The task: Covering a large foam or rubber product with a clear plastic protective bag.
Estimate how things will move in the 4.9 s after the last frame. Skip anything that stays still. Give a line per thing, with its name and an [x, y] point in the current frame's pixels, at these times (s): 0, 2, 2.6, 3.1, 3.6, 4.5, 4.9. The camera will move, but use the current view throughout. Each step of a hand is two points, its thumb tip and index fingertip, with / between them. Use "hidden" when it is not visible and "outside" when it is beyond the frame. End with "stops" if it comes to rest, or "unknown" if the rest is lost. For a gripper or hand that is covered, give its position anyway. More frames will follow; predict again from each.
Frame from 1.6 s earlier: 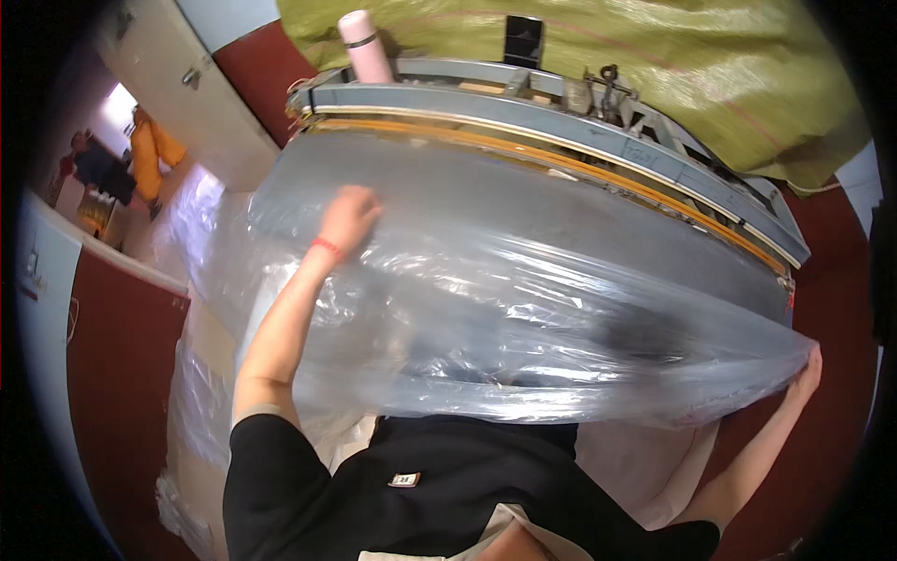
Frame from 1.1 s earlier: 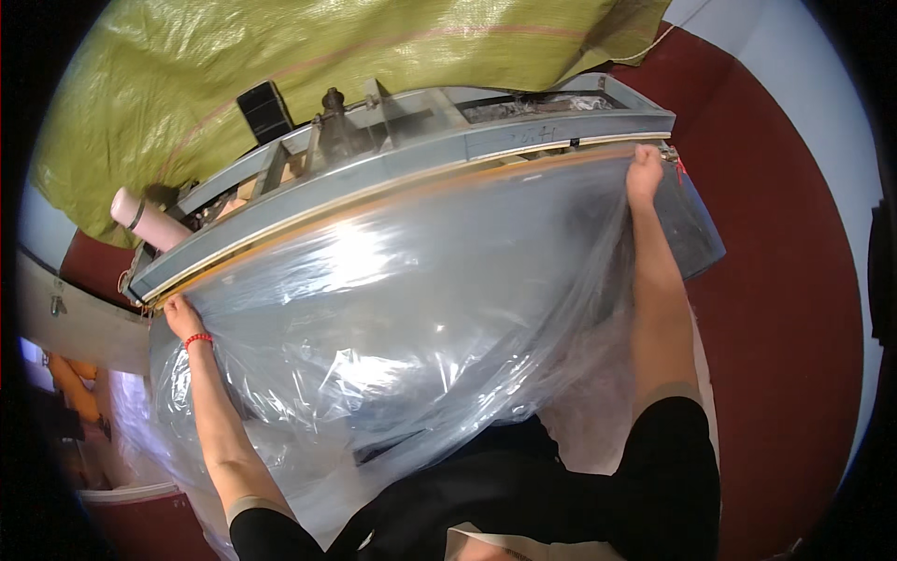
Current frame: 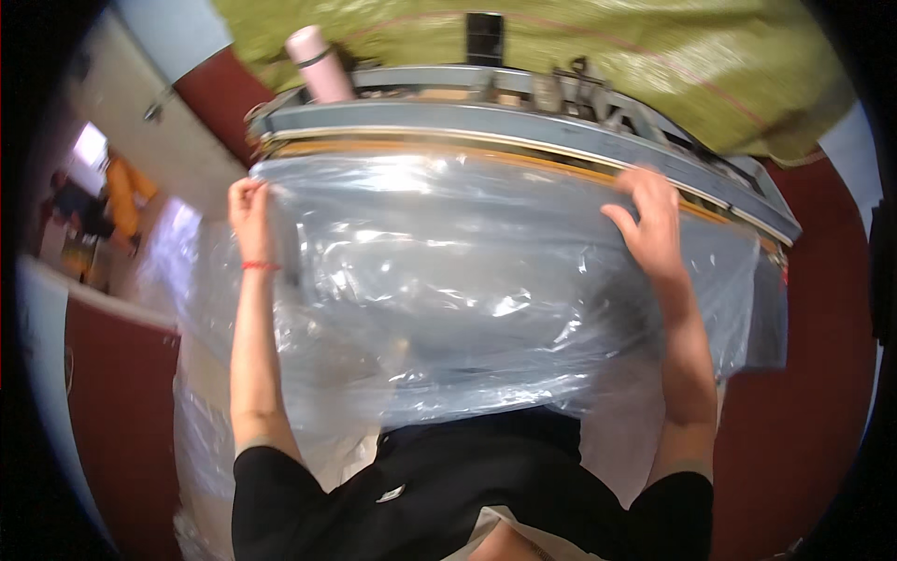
clear plastic bag sheeting: [462, 288] [520, 281] [534, 312] [535, 333] [492, 352] [498, 348] [516, 344]
left hand: [267, 184]/[263, 184] [301, 149]/[305, 152] [245, 240]/[241, 236] [427, 400]/[429, 401] [260, 231]/[280, 213] [488, 246]/[489, 242] [400, 443]/[404, 442]
right hand: [629, 198]/[640, 188] [757, 240]/[757, 245] [791, 355]/[801, 376] [781, 250]/[773, 244] [619, 147]/[582, 174] [521, 211]/[511, 208] [774, 307]/[767, 306]

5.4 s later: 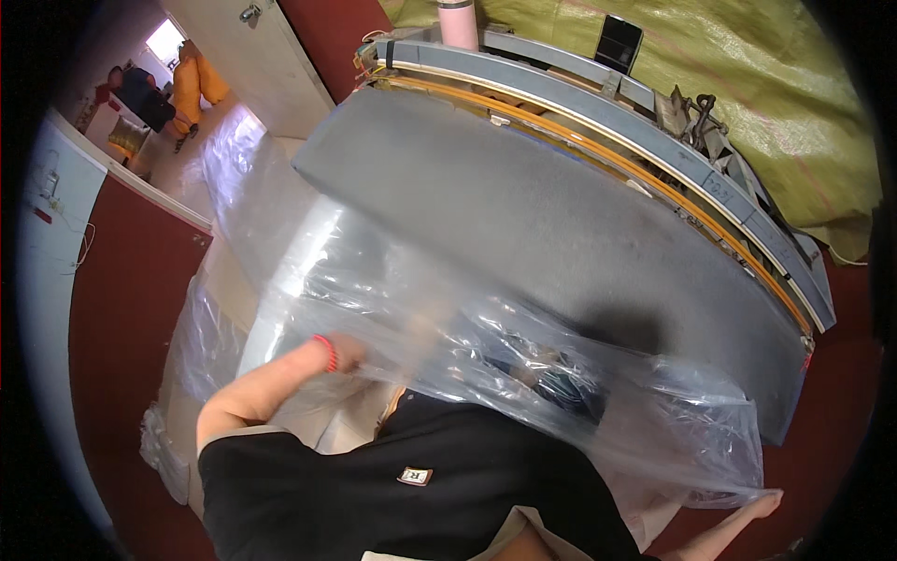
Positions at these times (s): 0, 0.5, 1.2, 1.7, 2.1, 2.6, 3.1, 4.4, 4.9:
clear plastic bag sheeting: [519, 372] [492, 254] [632, 323] [618, 320] [604, 297] [524, 276] [474, 284] [446, 262] [519, 289]
left hand: [354, 368]/[353, 364] [293, 50]/[277, 51] [504, 118]/[500, 127] [688, 459]/[706, 436] [672, 448]/[696, 466] [461, 356]/[469, 305] [282, 147]/[288, 152] [215, 115]/[213, 122] [422, 191]/[429, 170]
right hand: [779, 490]/[776, 486] [801, 387]/[799, 391] [790, 366]/[787, 368] [792, 376]/[783, 383] [795, 374]/[789, 374] [809, 345]/[809, 340] [808, 346]/[807, 345] [805, 364]/[806, 361] [797, 397]/[794, 402]

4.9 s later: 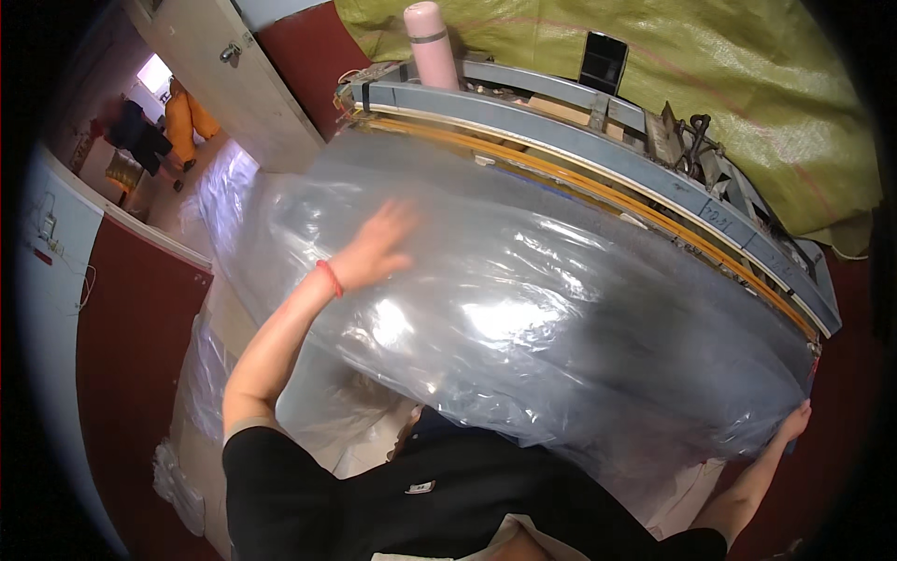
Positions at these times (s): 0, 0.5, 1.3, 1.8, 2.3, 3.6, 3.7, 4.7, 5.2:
clear plastic bag sheeting: [519, 330] [524, 325] [611, 335] [619, 318] [610, 320] [531, 376] [530, 383] [493, 305] [493, 294]
left hand: [411, 246]/[418, 222] [417, 220]/[418, 197] [379, 144]/[382, 148] [382, 120]/[379, 127] [382, 128]/[385, 129] [363, 328]/[368, 323] [342, 312]/[347, 307] [361, 170]/[352, 162] [412, 165]/[382, 142]
right hand: [808, 403]/[806, 406] [811, 407]/[806, 404] [821, 367]/[819, 366] [810, 333]/[807, 341] [820, 330]/[812, 332] [820, 427]/[816, 426] [820, 438]/[816, 439] [803, 402]/[803, 403] [805, 408]/[803, 419]

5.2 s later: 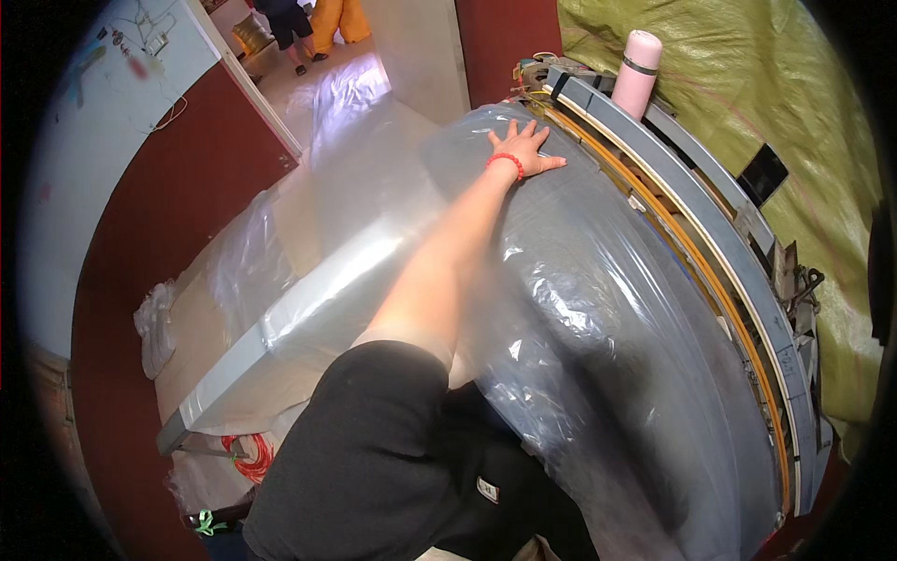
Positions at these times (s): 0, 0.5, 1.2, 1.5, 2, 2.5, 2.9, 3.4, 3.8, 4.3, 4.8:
clear plastic bag sheeting: [575, 323] [576, 330] [620, 451] [660, 476] [607, 486] [616, 410] [595, 388] [594, 393] [612, 404] [660, 406] [665, 406]
left hand: [566, 167]/[545, 130] [564, 168]/[545, 130] [697, 538]/[703, 534] outside [343, 178]/[386, 148] [498, 57]/[505, 41] [572, 232]/[591, 203] [601, 205]/[592, 200] [612, 197]/[609, 187] [553, 117]/[549, 124] [549, 113]/[548, 114]

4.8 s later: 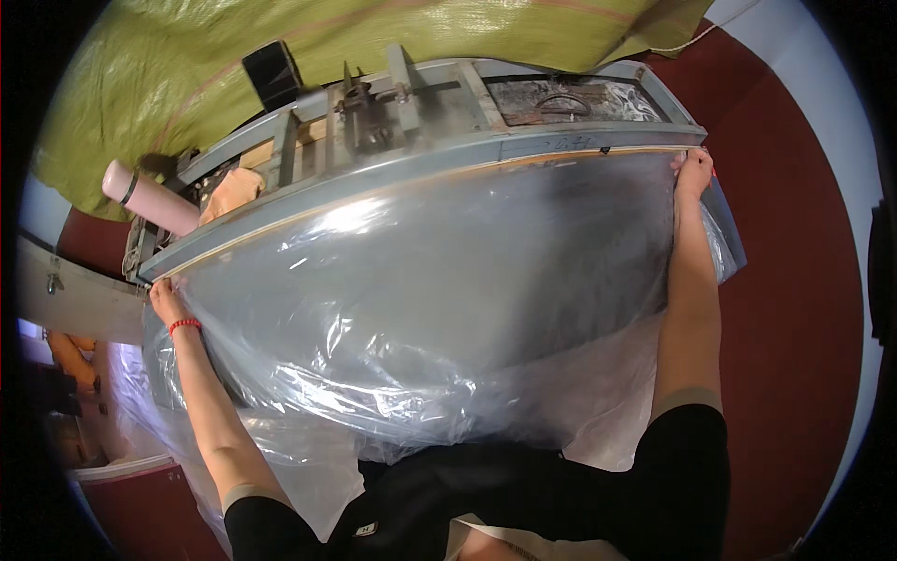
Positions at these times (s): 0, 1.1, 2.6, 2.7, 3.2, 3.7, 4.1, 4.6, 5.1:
clear plastic bag sheeting: [428, 309] [349, 434] [466, 336] [458, 336] [431, 321] [420, 375] [433, 337] [435, 354] [403, 300]
left hand: [162, 277]/[164, 277] [203, 431]/[201, 421] [405, 358]/[411, 308] [536, 359]/[532, 299] [202, 410]/[210, 342] [307, 409]/[309, 413] [285, 373]/[275, 355] [287, 295]/[279, 290] [70, 325]/[76, 325]
right hand: [692, 148]/[689, 149] [301, 336]/[311, 332] [725, 223]/[730, 230] [721, 221]/[725, 227] [724, 222]/[728, 225] [721, 217]/[725, 221] [725, 219]/[729, 224] [745, 219]/[742, 221] [645, 276]/[643, 256]

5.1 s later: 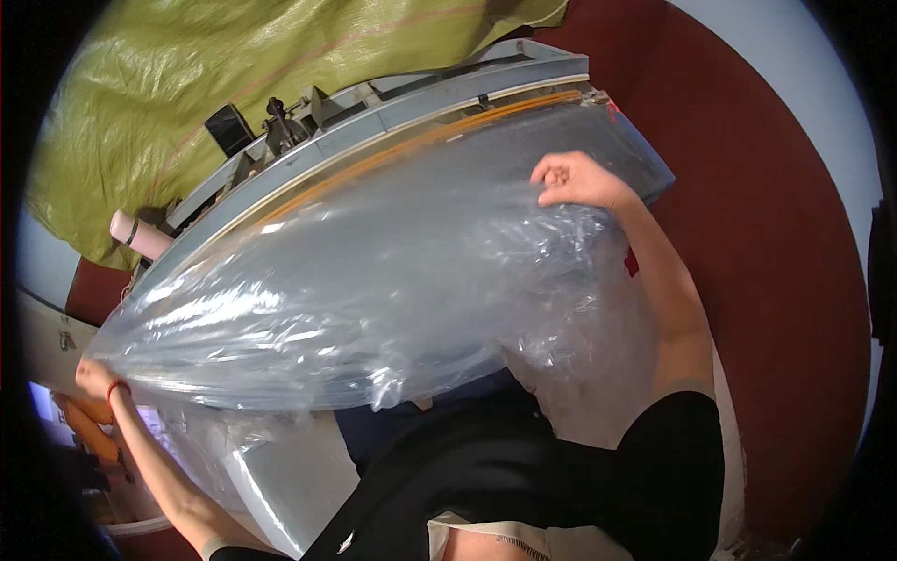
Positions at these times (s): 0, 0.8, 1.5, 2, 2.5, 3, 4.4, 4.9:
clear plastic bag sheeting: [371, 302] [403, 339] [384, 347] [380, 343] [356, 290] [367, 270] [313, 342] [286, 392]
left hand: [84, 359]/[89, 361] [96, 371]/[103, 373] [102, 389]/[106, 391] [107, 392]/[114, 396] [139, 340]/[143, 343] [148, 321]/[153, 327] [206, 307]/[215, 315] [227, 343]/[217, 342]
right hand: [547, 201]/[539, 185] [624, 122]/[621, 128] [614, 225]/[616, 213] [616, 233]/[616, 227] [627, 108]/[632, 115] [587, 90]/[592, 96] [630, 101]/[634, 92] [244, 323]/[238, 319]

